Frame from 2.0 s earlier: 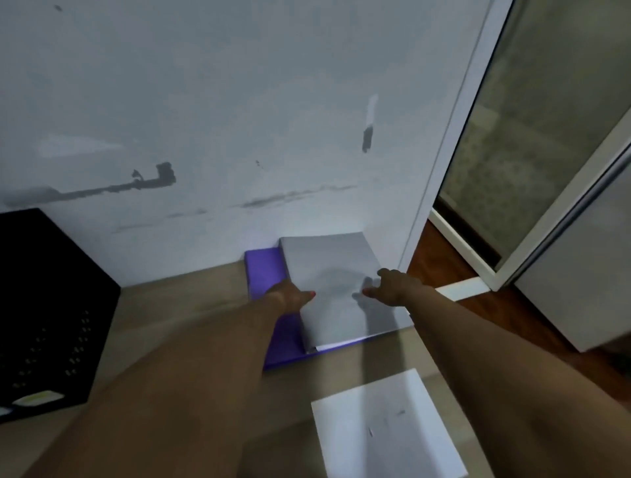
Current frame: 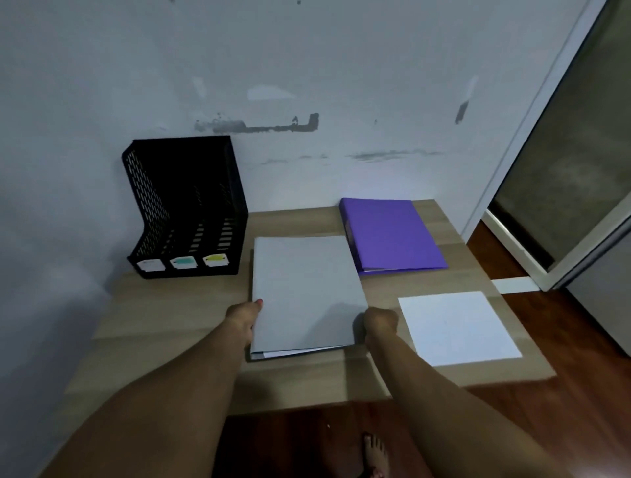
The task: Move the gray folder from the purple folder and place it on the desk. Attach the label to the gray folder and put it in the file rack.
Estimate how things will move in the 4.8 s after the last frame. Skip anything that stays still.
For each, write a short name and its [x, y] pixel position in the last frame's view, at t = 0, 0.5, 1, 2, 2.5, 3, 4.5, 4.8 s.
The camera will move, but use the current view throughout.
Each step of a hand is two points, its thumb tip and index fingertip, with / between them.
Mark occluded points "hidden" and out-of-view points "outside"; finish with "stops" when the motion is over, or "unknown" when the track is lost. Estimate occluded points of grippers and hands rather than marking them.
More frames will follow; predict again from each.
gray folder: [307, 293] [306, 312] stops
small white label: hidden hidden hidden hidden hidden [470, 302] [266, 255] [264, 258]
white sheet of paper: [457, 327] [457, 327] [457, 327] [457, 327] [457, 327] [453, 323] [431, 306] [431, 306]
left hand: [264, 303]/[262, 313] [264, 323]/[258, 330] [285, 303]/[276, 288] [436, 349]/[422, 299] [437, 348]/[423, 299] [432, 339]/[425, 297] [258, 261]/[262, 262] [258, 260]/[262, 263]

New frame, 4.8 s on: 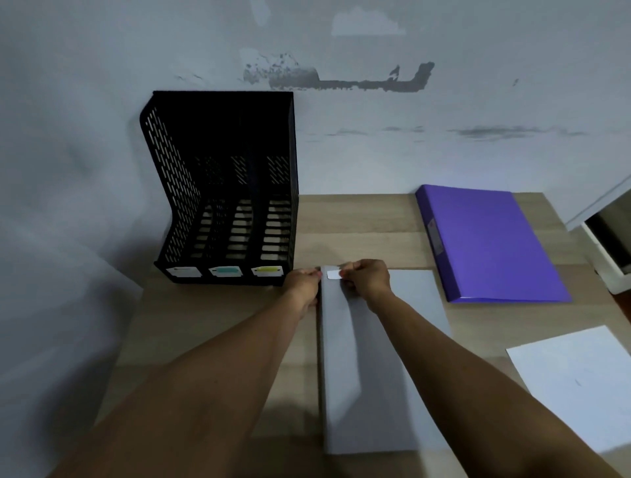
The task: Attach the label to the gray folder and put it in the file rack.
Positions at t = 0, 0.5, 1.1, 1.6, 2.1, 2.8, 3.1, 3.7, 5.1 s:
left hand: [320, 271]/[322, 272] [320, 271]/[321, 271] [331, 277]/[326, 273] [330, 277]/[322, 264] [328, 277]/[324, 264] [327, 276]/[322, 265] [330, 277]/[325, 273] [329, 276]/[327, 274] [346, 350]/[333, 337]
right hand: [341, 275]/[344, 275] [338, 276]/[342, 276] [339, 275]/[340, 274] [343, 269]/[341, 276] [340, 266]/[348, 273] [347, 269]/[347, 269] [349, 274]/[351, 267] [351, 274]/[349, 267] [452, 328]/[449, 316]

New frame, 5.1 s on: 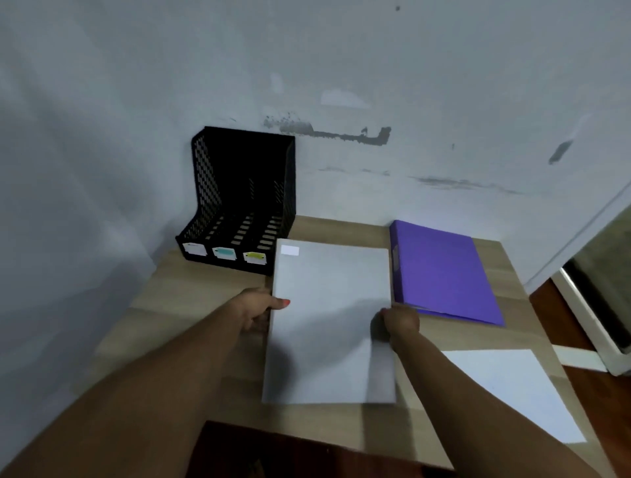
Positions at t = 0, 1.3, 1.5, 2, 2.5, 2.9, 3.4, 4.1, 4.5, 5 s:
gray folder: [331, 317] [159, 145] [151, 143] [153, 137] [174, 147] [193, 147] [207, 171] [233, 182] [234, 184] [227, 189]
small white label: [290, 250] [70, 143] [54, 152] [63, 152] [97, 148] [130, 136] [151, 166] [202, 165] stops
left hand: [291, 306]/[287, 302] [144, 189]/[135, 174] [134, 192]/[129, 177] [146, 186]/[136, 174] [164, 189]/[153, 176] [183, 181]/[166, 170] [194, 204]/[183, 198] [220, 209]/[206, 196] [222, 220]/[196, 206] [298, 243]/[298, 242]
right hand: [382, 315]/[385, 310] [254, 256]/[255, 245] [261, 255]/[260, 252] [262, 255]/[260, 252] [263, 254]/[260, 251] [261, 253]/[259, 250] [259, 253]/[259, 250] [260, 252]/[261, 250] [258, 234]/[261, 232] [352, 242]/[354, 243]

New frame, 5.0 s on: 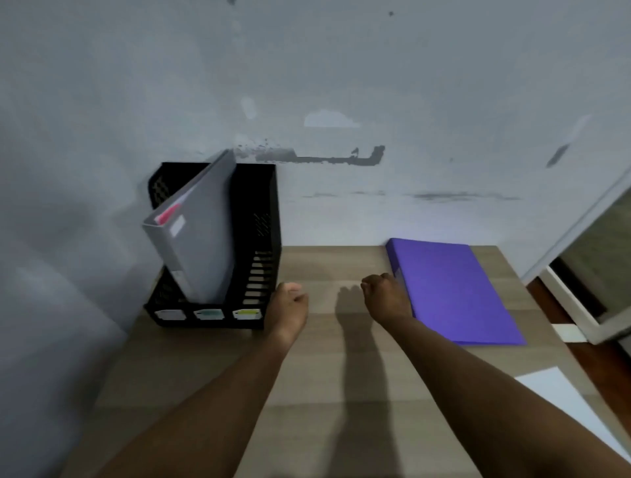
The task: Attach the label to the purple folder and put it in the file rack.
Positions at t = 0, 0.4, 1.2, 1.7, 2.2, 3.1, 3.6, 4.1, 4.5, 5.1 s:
purple folder: [451, 290] [451, 290] [457, 294] [454, 292] [426, 345] [405, 423] [401, 422] [402, 405] stops
left hand: [304, 296]/[302, 292] [418, 286]/[391, 285] [430, 286]/[414, 296] [420, 283]/[422, 292] [385, 340]/[386, 345] [364, 429]/[355, 414] [357, 426]/[345, 408] [397, 387]/[383, 359] [510, 434]/[489, 384] [522, 453]/[508, 388]
right hand: [365, 285]/[364, 283] [471, 296]/[478, 290] [498, 306]/[508, 313] [501, 311]/[500, 318] [490, 375]/[480, 374] [472, 440]/[471, 429] [464, 440]/[466, 435] [509, 429]/[505, 428] [574, 435]/[567, 421] [559, 421]/[555, 408]

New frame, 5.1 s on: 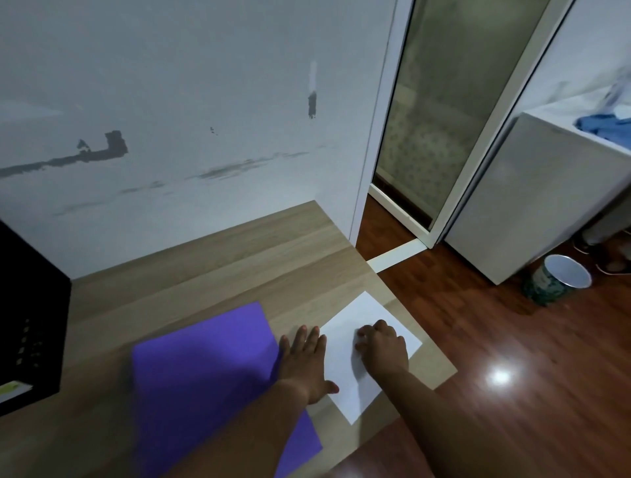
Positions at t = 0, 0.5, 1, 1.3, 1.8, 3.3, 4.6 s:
small white label: hidden hidden [356, 322] [295, 315] [187, 330] [140, 354] [142, 353]
left hand: [336, 382]/[321, 330] [334, 382]/[322, 329] [334, 369]/[318, 323] [246, 327]/[235, 305] [142, 361]/[145, 357] [130, 351]/[135, 358] [137, 354]/[140, 354]
right hand: [360, 339]/[360, 328] [362, 333]/[361, 332] [368, 325]/[361, 328] [301, 318]/[307, 323] [200, 330]/[197, 331] [142, 356]/[149, 354] [147, 345]/[154, 351]

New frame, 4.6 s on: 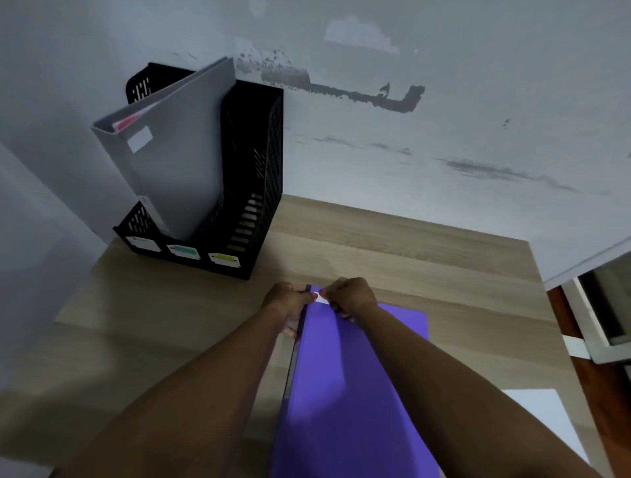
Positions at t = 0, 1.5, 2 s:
left hand: [318, 296]/[316, 295] [318, 300]/[317, 298] [324, 352]/[307, 355]
right hand: [325, 292]/[330, 303] [353, 310]/[358, 297] [420, 363]/[430, 362]

